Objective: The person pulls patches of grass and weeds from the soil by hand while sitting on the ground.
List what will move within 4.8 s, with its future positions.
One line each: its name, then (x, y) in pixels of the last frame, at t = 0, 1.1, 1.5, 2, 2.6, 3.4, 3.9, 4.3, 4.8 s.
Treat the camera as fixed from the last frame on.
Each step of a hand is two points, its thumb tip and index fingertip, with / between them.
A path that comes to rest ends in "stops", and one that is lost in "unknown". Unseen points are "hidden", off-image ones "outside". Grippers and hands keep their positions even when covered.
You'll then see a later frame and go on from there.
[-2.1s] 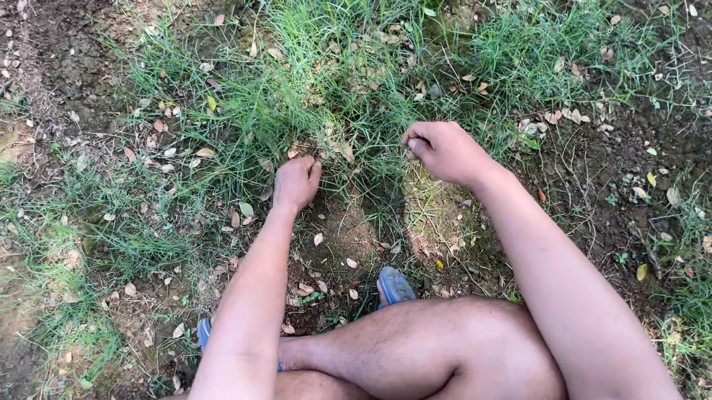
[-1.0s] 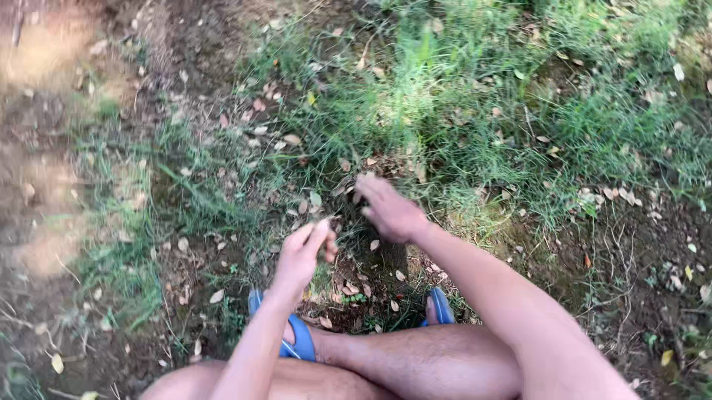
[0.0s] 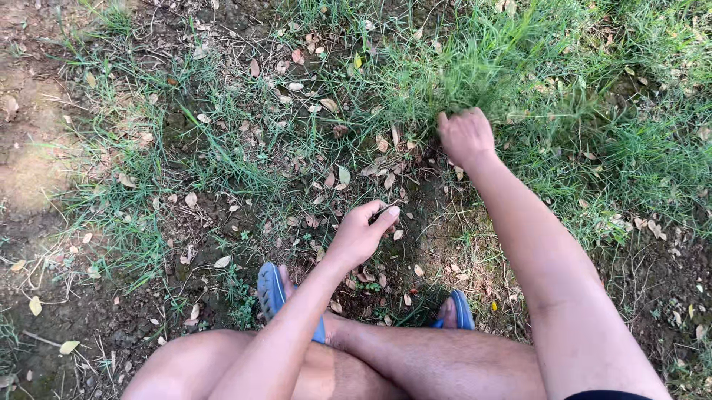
thick clump of green grass: (469, 98) (465, 108) (494, 119) (483, 109) (518, 244) hidden hidden hidden hidden
long grass stalks with muddy roots: hidden hidden hidden hidden hidden (453, 164) (454, 160) (596, 143) (465, 151)
left hand: (395, 207)/(394, 221) (393, 210)/(391, 222) (386, 211)/(384, 227) (352, 174)/(354, 189) (363, 232)/(360, 220) (320, 154)/(318, 172) (342, 190)/(343, 189) (344, 220)/(353, 205) (310, 162)/(304, 172)
right hand: (443, 133)/(452, 135) (455, 125)/(451, 134) (511, 122)/(501, 133) (475, 124)/(480, 138) (511, 308)/(517, 290) (444, 175)/(445, 173) (450, 179)/(456, 167) (593, 144)/(588, 144) (466, 154)/(453, 181)

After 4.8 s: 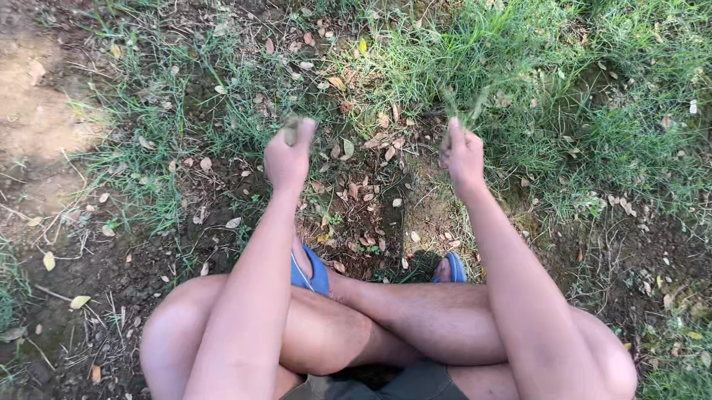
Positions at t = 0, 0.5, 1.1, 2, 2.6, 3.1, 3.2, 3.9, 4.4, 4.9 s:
long grass stalks with muddy roots: (456, 117) (459, 121) (454, 121) (448, 127) (450, 132) (447, 136) (446, 137) (443, 137) stops
bunch of thin grass blades: (295, 124) (328, 171) (301, 153) (248, 148) (290, 135) (287, 123) (284, 129) (292, 134) (288, 155) (272, 186)
left hand: (319, 126)/(312, 138) (336, 178)/(327, 172) (308, 153)/(289, 156) (293, 151)/(229, 153) (305, 150)/(282, 139) (290, 137)/(289, 138) (291, 139)/(292, 148) (297, 135)/(294, 150) (305, 153)/(285, 163) (281, 198)/(265, 188)
right hand: (458, 120)/(446, 144) (461, 125)/(448, 150) (456, 124)/(439, 148) (448, 131)/(434, 153) (449, 136)/(434, 158) (447, 138)/(431, 160) (448, 137)/(432, 159) (444, 139)/(427, 161) stops

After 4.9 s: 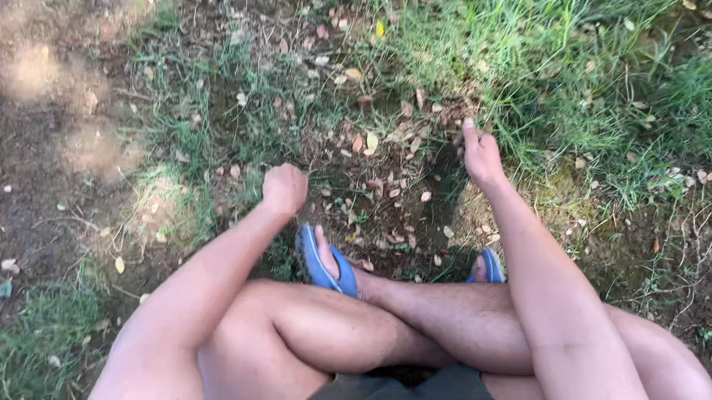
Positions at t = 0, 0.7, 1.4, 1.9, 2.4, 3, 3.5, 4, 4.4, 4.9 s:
bunch of thin grass blades: (298, 183) (286, 206) (289, 154) (215, 128) (260, 118) (276, 101) (293, 105) (315, 109) (309, 106) (234, 81)
left hand: (308, 194)/(292, 186) (297, 213)/(283, 204) (306, 166)/(304, 174) (249, 136)/(216, 122) (274, 109)/(263, 118) (293, 112)/(282, 123) (332, 114)/(283, 90) (325, 123)/(322, 109) (320, 117)/(313, 110) (254, 67)/(234, 78)

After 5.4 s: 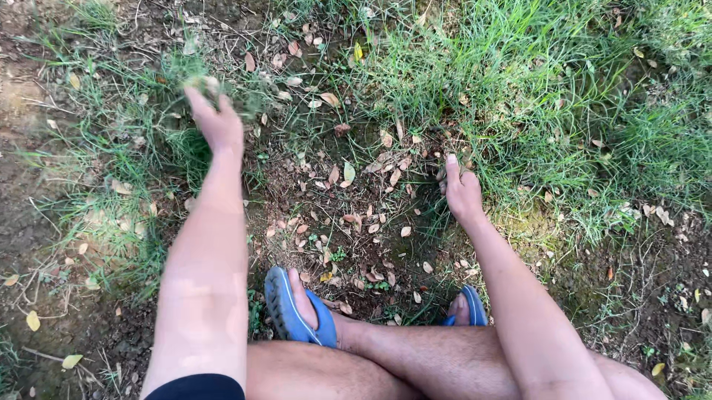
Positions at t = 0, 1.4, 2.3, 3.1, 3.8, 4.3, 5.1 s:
bunch of thin grass blades: (209, 89) (241, 72) (306, 121) (246, 122) (225, 118) (222, 150) (224, 160)
left hand: (218, 91)/(205, 82) (251, 90)/(244, 93) (316, 133)/(309, 133) (232, 105)/(245, 127) (247, 131)/(224, 121) (233, 184)/(215, 160) (226, 181)/(229, 177)

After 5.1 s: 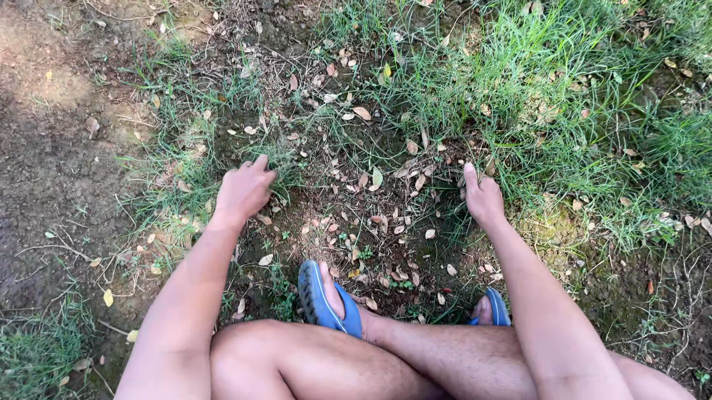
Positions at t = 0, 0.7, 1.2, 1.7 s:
bunch of thin grass blades: (270, 164) (281, 165) (167, 162) (267, 152)
left hand: (271, 182)/(273, 179) (291, 180)/(279, 177) (190, 165)/(171, 171) (277, 177)/(275, 171)

